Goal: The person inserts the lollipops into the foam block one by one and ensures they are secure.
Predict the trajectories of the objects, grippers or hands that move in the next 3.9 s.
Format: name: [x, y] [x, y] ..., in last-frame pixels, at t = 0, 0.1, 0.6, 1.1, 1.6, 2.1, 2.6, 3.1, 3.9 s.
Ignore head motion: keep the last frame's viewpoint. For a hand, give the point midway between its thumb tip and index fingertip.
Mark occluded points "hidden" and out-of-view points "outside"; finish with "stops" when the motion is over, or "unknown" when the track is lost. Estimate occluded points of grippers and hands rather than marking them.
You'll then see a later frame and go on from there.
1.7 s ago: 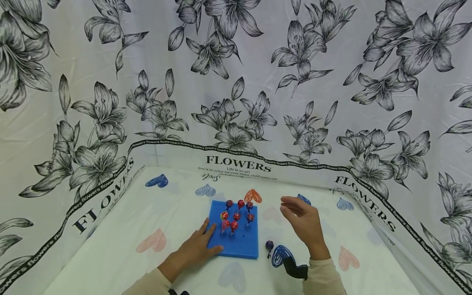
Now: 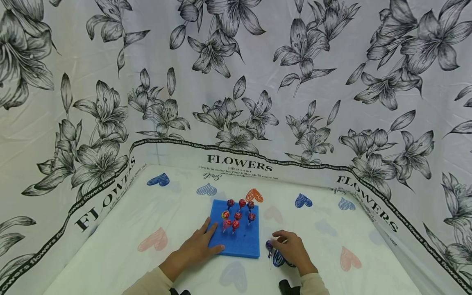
purple-wrapped lollipop: [270, 246] [269, 246] [266, 245] [279, 220] [272, 210] [258, 211] [251, 222] [248, 225] [245, 230]
right hand: [266, 241] [265, 241] [259, 241] [274, 217] [268, 207] [255, 209] [247, 218] [245, 222] [241, 228]

